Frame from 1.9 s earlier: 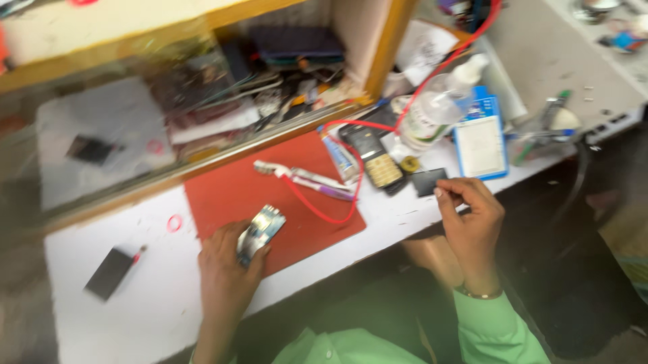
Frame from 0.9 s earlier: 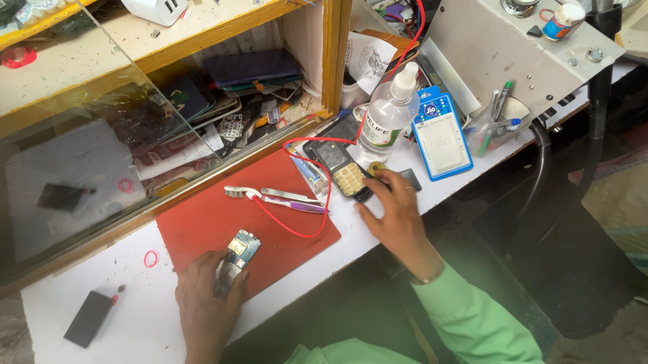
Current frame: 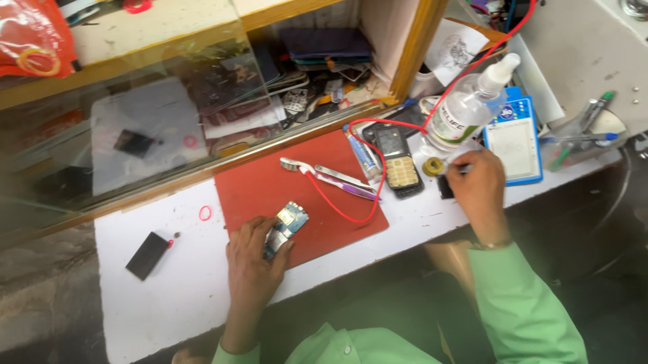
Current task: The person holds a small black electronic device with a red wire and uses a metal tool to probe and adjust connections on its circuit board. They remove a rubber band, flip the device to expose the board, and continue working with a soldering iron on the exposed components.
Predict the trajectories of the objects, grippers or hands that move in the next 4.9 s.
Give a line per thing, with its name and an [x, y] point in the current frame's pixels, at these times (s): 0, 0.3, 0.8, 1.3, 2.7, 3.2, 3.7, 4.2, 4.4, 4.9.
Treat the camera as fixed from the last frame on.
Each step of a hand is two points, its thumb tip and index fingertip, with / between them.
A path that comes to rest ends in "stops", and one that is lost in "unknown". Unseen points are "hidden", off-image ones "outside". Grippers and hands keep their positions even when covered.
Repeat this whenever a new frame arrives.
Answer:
blue phone circuit board: [286, 229] [282, 228] [277, 229] [273, 225] [279, 225] stops
small metal scalpel blade: [462, 168] [411, 185] hidden hidden [297, 201] [332, 179] [307, 198] [320, 186] [326, 181] [339, 169]
left hand: [291, 244]/[274, 221] [289, 244]/[272, 220] [285, 245]/[267, 221] [272, 218]/[267, 213] [279, 214]/[277, 214] stops
right hand: [453, 165]/[461, 163] [419, 195]/[416, 185] [338, 157]/[338, 152] [337, 157]/[336, 149] [289, 211]/[285, 200] [333, 173]/[324, 165] [303, 207]/[298, 197] [294, 217]/[291, 212] [299, 214]/[296, 210] [349, 169]/[338, 164]

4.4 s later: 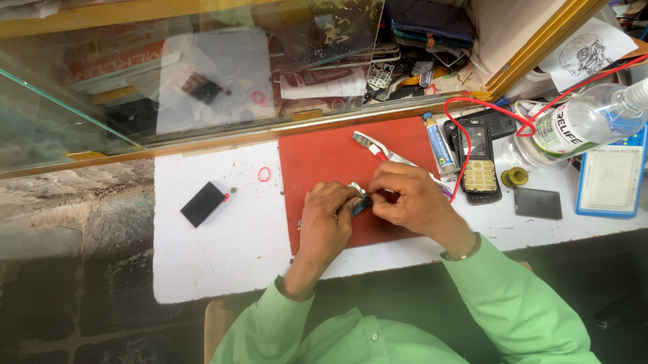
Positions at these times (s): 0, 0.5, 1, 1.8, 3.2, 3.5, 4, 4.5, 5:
blue phone circuit board: [356, 202] [353, 202] [353, 202] [352, 202] [353, 203] [352, 203] [353, 203] [353, 203] [339, 210]
small metal scalpel blade: [412, 169] [430, 159] [424, 150] [417, 148] [370, 188] [368, 187] [370, 188] [377, 186] [389, 200]
left hand: [355, 201]/[359, 197] [353, 197]/[350, 198] [353, 196]/[349, 196] [351, 198]/[348, 198] [353, 194]/[347, 194] [352, 194]/[346, 194] [351, 193]/[347, 195] [350, 194]/[346, 194] [345, 233]/[323, 201]
right hand: [377, 198]/[375, 193] [441, 162]/[430, 153] [429, 151]/[428, 148] [421, 151]/[422, 147] [381, 195]/[380, 187] [380, 196]/[379, 186] [380, 196]/[379, 188] [383, 192]/[385, 185] [397, 208]/[399, 201]

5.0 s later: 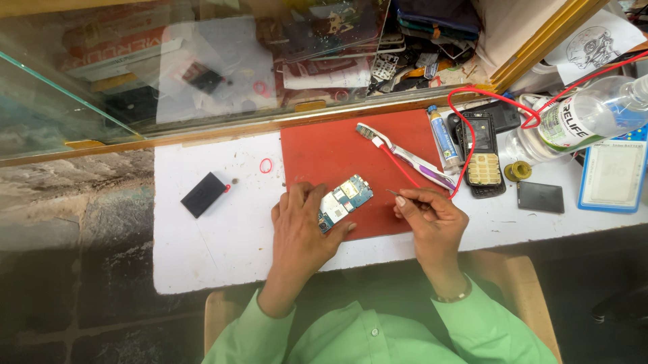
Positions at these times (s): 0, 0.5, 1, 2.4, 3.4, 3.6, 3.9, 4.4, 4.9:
blue phone circuit board: [342, 201] [339, 207] [340, 213] [341, 214] [340, 214] [341, 214] [340, 214] [340, 210] [349, 202]
small metal scalpel blade: [393, 192] [385, 198] [364, 196] [357, 191] [358, 192] [358, 191] [358, 193] [371, 191] [375, 186]
left hand: [348, 224]/[326, 192] [341, 225]/[320, 204] [347, 232]/[323, 220] [349, 235]/[323, 223] [348, 235]/[322, 222] [348, 235]/[322, 223] [348, 235]/[322, 221] [346, 231]/[322, 215] [350, 187]/[343, 183]
right hand: [401, 200]/[403, 193] [394, 205]/[396, 198] [371, 200]/[371, 192] [365, 197]/[363, 190] [365, 199]/[365, 193] [365, 199]/[364, 192] [367, 199]/[365, 191] [379, 197]/[379, 190] [386, 196]/[387, 184]

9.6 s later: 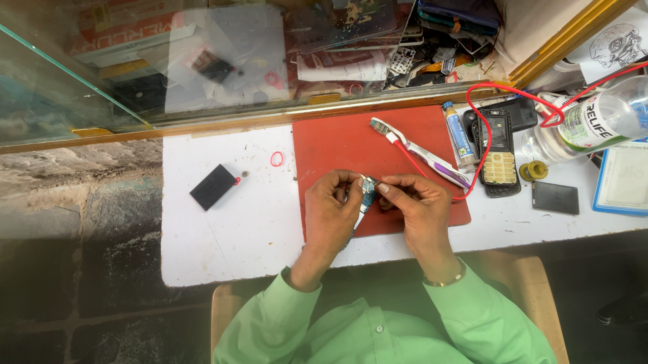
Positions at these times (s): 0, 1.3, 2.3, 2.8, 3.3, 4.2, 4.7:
blue phone circuit board: [366, 201] [365, 204] [355, 214] [355, 214] [355, 214] [361, 196] [361, 194]
small metal scalpel blade: [375, 181] [419, 132] stops
gray soldering iron: hidden hidden hidden hidden hidden [490, 251] [427, 205]
left hand: [363, 180]/[360, 182] [361, 183]/[359, 183] [326, 199]/[325, 191] [311, 204]/[309, 195] [343, 220]/[344, 212] [367, 188]/[357, 182] [366, 195]/[361, 194]
right hand: [386, 188]/[385, 179] [437, 133]/[438, 128] outside unknown

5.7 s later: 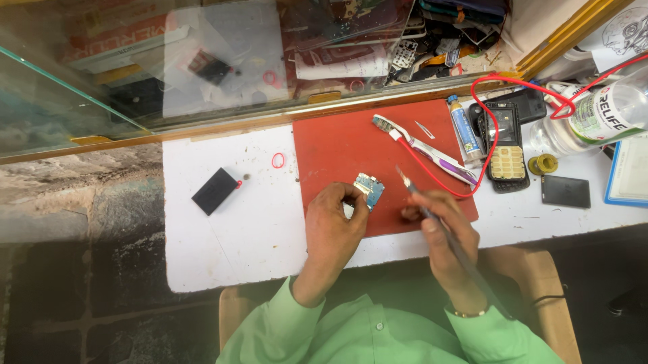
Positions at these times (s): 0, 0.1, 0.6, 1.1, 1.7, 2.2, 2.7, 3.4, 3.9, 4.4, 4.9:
gray soldering iron: [449, 238] [445, 249] [447, 252] [445, 251] [445, 232] [433, 208] [424, 204] [422, 209] [447, 204] [420, 220] [436, 211]
left hand: [363, 198]/[357, 199] [363, 198]/[357, 198] [364, 200]/[358, 200] [364, 201]/[358, 201] [365, 200]/[359, 200] [367, 198]/[364, 198] [367, 202]/[364, 202] [368, 205]/[365, 205] [364, 200]/[361, 201] [375, 219]/[349, 185] [386, 204]/[357, 180]
right hand: [426, 221]/[416, 197] [422, 230]/[417, 210] [414, 225]/[412, 212] [411, 222]/[410, 209] [421, 201]/[413, 189] [394, 196]/[397, 180] [384, 200]/[387, 187] [382, 199]/[381, 190] [405, 188]/[409, 175] [390, 200]/[394, 181] [392, 190]/[407, 167]

